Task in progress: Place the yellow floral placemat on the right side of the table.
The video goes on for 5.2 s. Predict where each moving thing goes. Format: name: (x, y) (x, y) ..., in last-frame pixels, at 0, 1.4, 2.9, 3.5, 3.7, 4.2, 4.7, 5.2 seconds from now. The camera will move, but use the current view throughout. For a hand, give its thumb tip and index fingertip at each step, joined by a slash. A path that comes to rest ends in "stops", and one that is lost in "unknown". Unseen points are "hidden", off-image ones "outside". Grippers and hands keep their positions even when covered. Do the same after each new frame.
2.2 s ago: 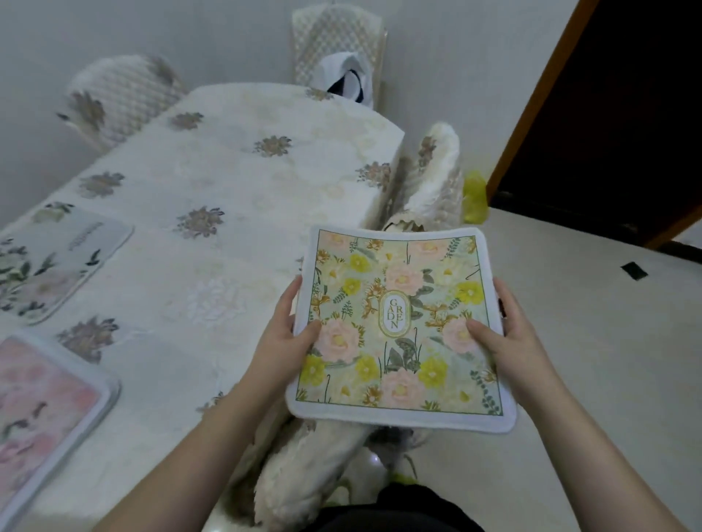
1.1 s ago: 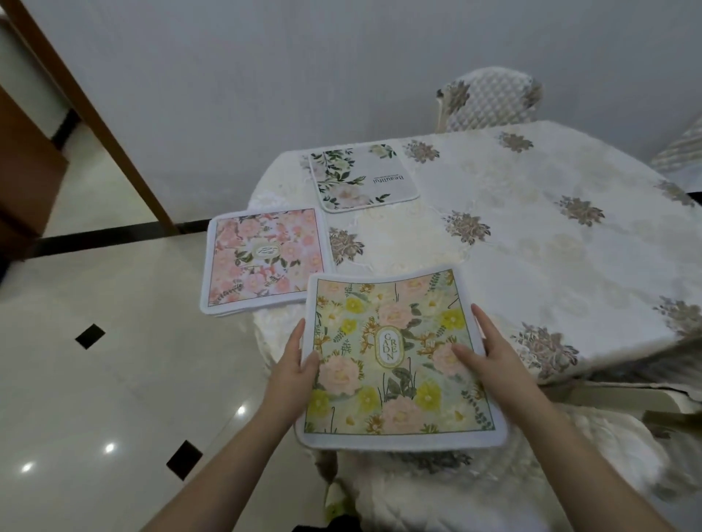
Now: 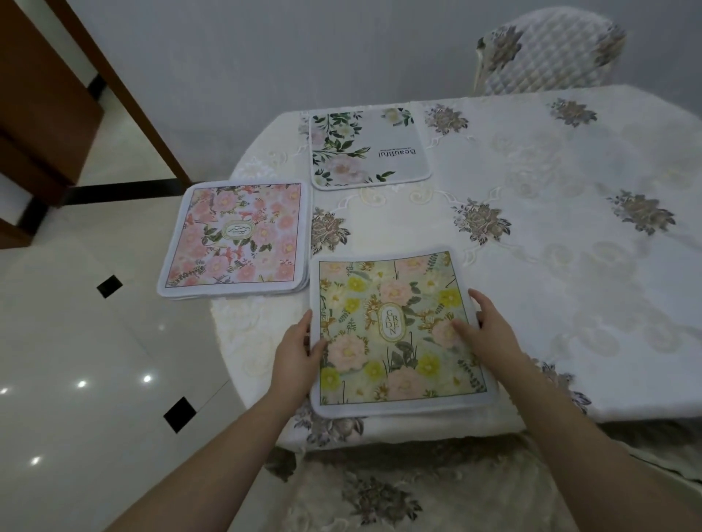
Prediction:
left hand: (326, 336)/(310, 306) (366, 286)/(361, 261) (368, 351)/(365, 320) (324, 377)/(321, 342) (335, 372)/(324, 339) (359, 392)/(355, 357) (319, 433)/(313, 380) outside/(161, 435)
right hand: (452, 318)/(467, 290) (372, 285)/(371, 263) (393, 341)/(399, 310) (440, 349)/(454, 316) (423, 350)/(443, 319) (422, 385)/(426, 351) (456, 390)/(462, 355) (305, 455)/(315, 401)

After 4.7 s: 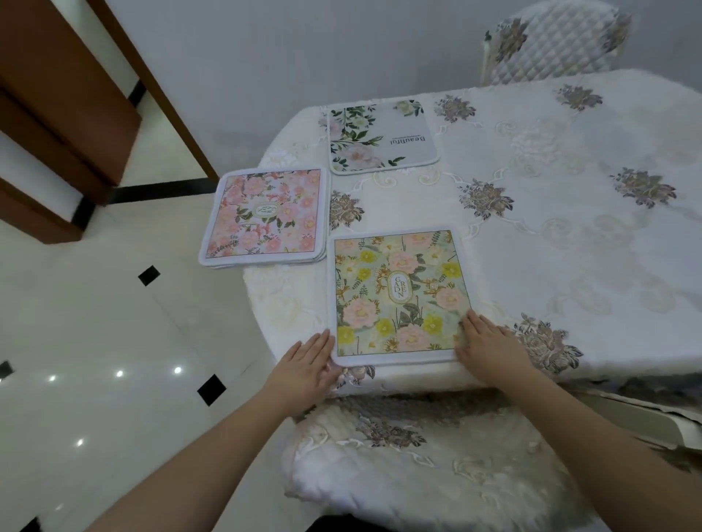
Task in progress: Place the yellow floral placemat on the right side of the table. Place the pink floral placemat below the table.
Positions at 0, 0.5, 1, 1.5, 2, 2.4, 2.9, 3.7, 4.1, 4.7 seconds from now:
left hand: (335, 367)/(330, 331) (206, 415)/(207, 361) outside outside outside outside outside (22, 219)/(49, 200) (95, 156)/(121, 142) (180, 143)/(202, 141)
right hand: (455, 340)/(462, 312) (323, 375)/(331, 337) outside/(122, 506) outside (31, 428)/(31, 389) (9, 364)/(42, 329) outside/(30, 280) (82, 227)/(109, 215) (141, 166)/(169, 154) (210, 154)/(239, 161)

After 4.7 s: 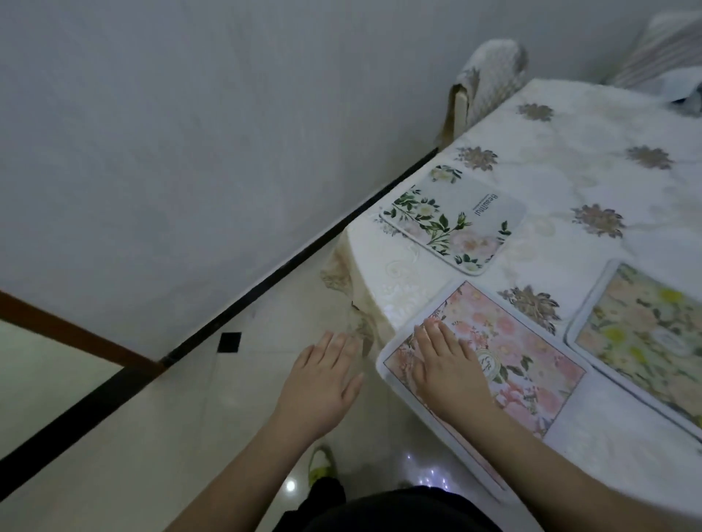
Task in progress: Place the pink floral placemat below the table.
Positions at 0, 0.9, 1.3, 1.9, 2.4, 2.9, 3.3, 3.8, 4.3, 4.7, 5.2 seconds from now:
pink floral placemat: (486, 365) (486, 365) (486, 365) (486, 365) (486, 365) (486, 365) (485, 359) (481, 369) (503, 375) (533, 382) (384, 316)
left hand: (358, 374)/(351, 346) (467, 358)/(475, 338) (502, 365)/(508, 343) (465, 350)/(482, 333) (449, 339)/(458, 314) (428, 335)/(440, 324) (434, 318)/(462, 298) (436, 328)/(448, 297) (452, 326)/(465, 281) (459, 332)/(466, 287) (309, 302)/(301, 263)
right hand: (418, 357)/(422, 335) (516, 389)/(524, 368) (552, 404)/(562, 380) (511, 395)/(550, 383) (513, 398)/(550, 387) (510, 401)/(547, 396) (541, 406)/(575, 389) (534, 425)/(584, 425) (566, 434)/(612, 429) (624, 448)/(676, 429) (466, 339)/(493, 299)

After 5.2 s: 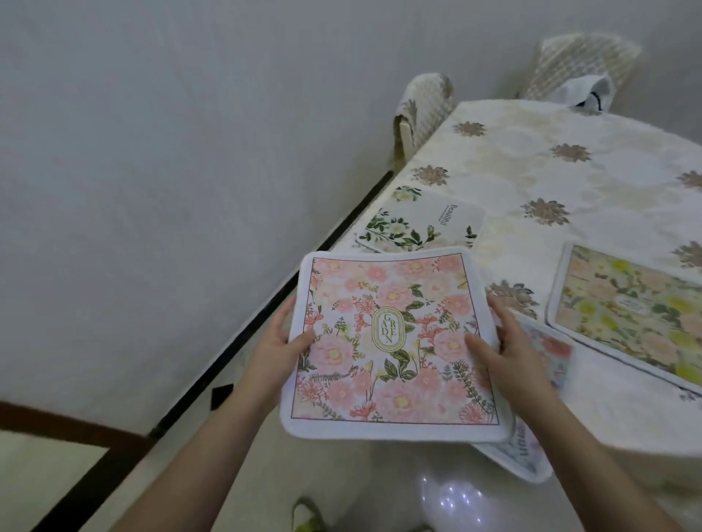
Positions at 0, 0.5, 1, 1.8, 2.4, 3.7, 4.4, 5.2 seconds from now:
pink floral placemat: (388, 330) (196, 333) (192, 299) (255, 193) (271, 151) (369, 92) (420, 80) (474, 96)
left hand: (315, 331)/(301, 296) (118, 350)/(100, 319) (119, 312)/(104, 285) (209, 190)/(200, 168) (238, 139)/(235, 120) (346, 78)/(348, 65) (404, 64)/(412, 50) (473, 79)/(491, 67)
right hand: (467, 337)/(482, 296) (262, 313)/(276, 273) (255, 281)/(262, 250) (298, 186)/(314, 167) (305, 147)/(324, 131) (395, 93)/(413, 84) (443, 87)/(464, 80) (479, 109)/(501, 108)

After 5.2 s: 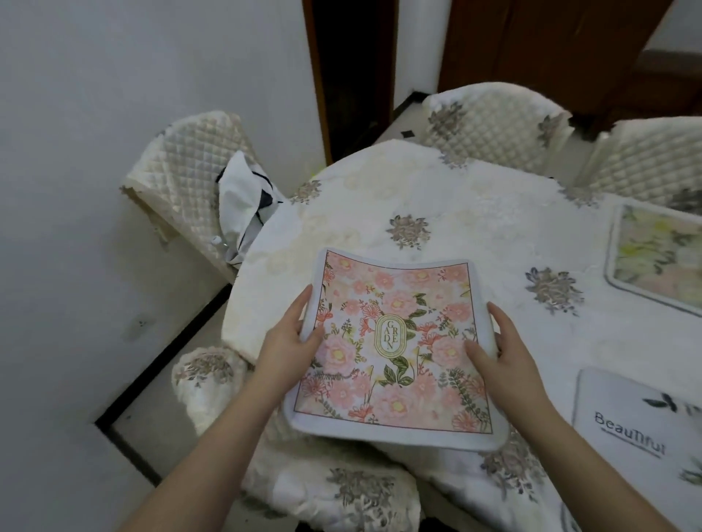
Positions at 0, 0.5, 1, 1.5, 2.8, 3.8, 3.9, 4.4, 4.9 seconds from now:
pink floral placemat: (392, 336) (409, 327) (413, 362) (400, 350) (393, 351) stops
left hand: (324, 324)/(310, 283) (351, 295)/(351, 262) (361, 333)/(359, 320) (347, 321)/(346, 305) (338, 332)/(343, 307) (404, 312)/(413, 297) (405, 315)/(415, 297) (406, 314)/(415, 295) (380, 314)/(384, 288)
right hand: (466, 339)/(485, 302) (483, 362)/(519, 339) (480, 403)/(505, 390) (465, 388)/(477, 369) (462, 397)/(471, 380) (414, 313)/(427, 300) (413, 317)/(426, 303) (414, 317)/(430, 302) (452, 340)/(479, 325)

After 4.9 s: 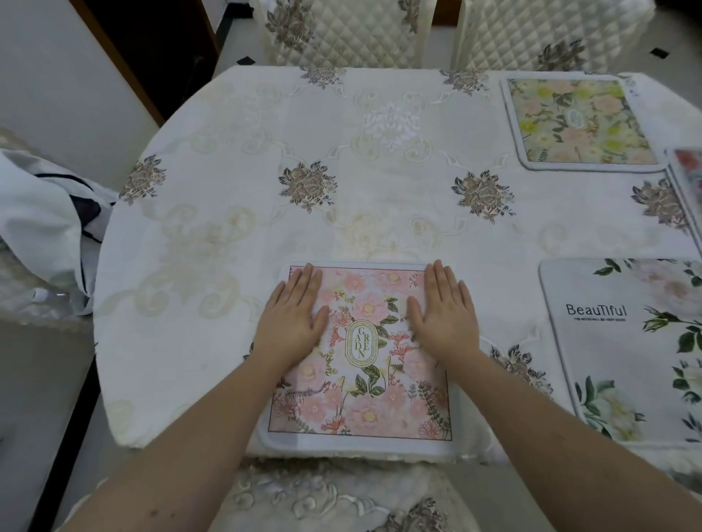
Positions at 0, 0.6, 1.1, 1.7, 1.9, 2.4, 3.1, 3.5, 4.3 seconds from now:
left hand: (324, 305)/(315, 269) (340, 337)/(339, 302) (341, 372)/(341, 329) (289, 381)/(293, 348) (336, 380)/(333, 336) (328, 421)/(335, 373) (305, 401)/(299, 360) (432, 455)/(422, 374) outside
right hand: (415, 297)/(435, 267) (358, 343)/(361, 312) (371, 354)/(377, 320) (432, 367)/(446, 329) (372, 380)/(384, 331) (363, 425)/(366, 365) (446, 406)/(450, 367) (517, 489)/(524, 422) outside

